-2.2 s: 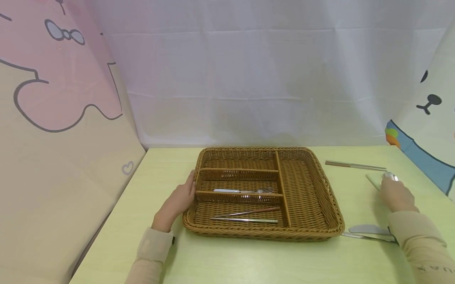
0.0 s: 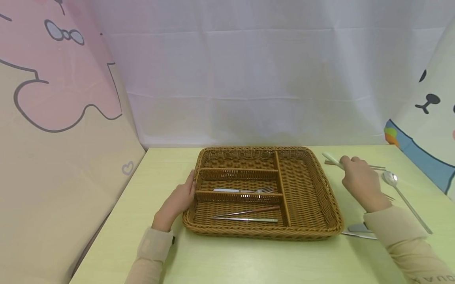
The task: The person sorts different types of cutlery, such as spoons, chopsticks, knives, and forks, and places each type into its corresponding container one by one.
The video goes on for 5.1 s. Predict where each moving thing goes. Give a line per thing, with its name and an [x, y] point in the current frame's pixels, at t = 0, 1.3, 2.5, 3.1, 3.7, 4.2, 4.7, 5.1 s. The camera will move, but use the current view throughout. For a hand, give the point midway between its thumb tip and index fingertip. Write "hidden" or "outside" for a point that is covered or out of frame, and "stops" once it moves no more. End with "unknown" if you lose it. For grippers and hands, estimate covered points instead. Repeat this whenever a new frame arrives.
fork with pale green handle: [358, 175] [314, 173] [272, 178] [257, 183] [250, 189] [244, 189] stops
right hand: [345, 171] [300, 169] [260, 178] [248, 186] [245, 190] [245, 195] stops

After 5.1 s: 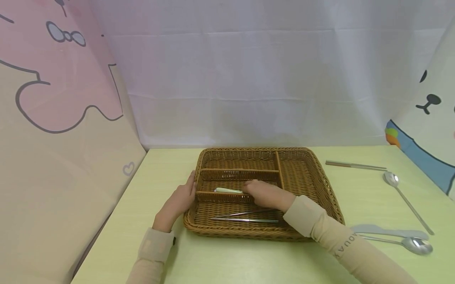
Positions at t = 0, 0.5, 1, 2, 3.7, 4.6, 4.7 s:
right hand: [247, 195] [255, 191] [271, 185] [317, 184] [380, 224] stops

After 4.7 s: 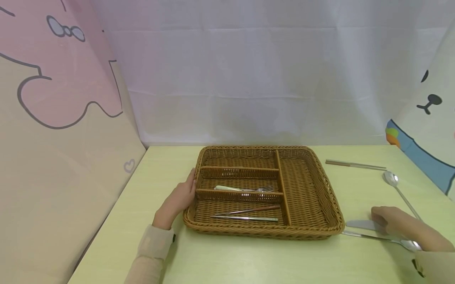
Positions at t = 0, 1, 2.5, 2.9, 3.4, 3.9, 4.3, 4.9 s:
table knife with pale blue handle: [383, 227] [375, 203] hidden [312, 168] [291, 164] [279, 160] [267, 161] [253, 164]
right hand: [383, 223] [365, 206] unknown

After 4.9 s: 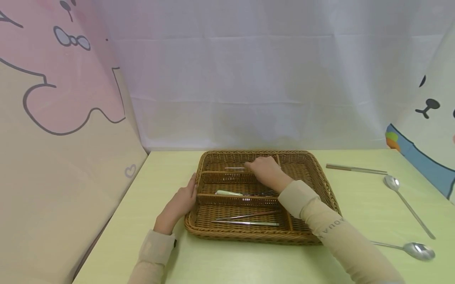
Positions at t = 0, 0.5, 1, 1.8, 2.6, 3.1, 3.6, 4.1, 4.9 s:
right hand: [250, 168] [248, 170] [248, 172] [255, 170] [279, 167] [306, 174] [331, 183] [354, 205] [371, 240]

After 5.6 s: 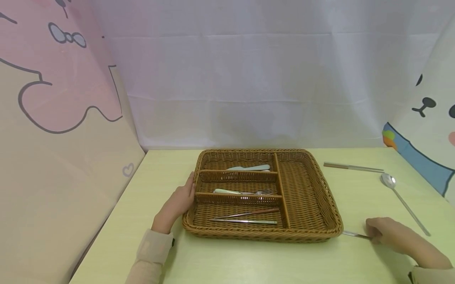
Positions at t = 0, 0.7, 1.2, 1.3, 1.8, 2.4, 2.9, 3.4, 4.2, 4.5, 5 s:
long steel spoon: [384, 241] [385, 239] [383, 228] [383, 224] [380, 207] [367, 192] [344, 184] [322, 186] [305, 192] [303, 198] [307, 201]
right hand: [372, 239] [372, 238] [376, 224] [378, 222] [372, 208] [354, 191] [337, 187] [319, 189] [303, 196] [303, 203] [303, 208]

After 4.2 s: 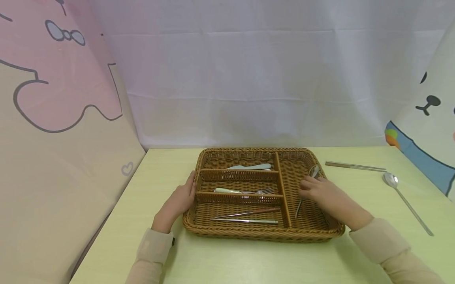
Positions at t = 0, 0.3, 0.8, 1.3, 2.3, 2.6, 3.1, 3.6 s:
long steel spoon: [306, 192] [305, 198] [309, 201] stops
right hand: [305, 195] [304, 203] [304, 207] [308, 204] [314, 190] [326, 186] [347, 189] [365, 195]

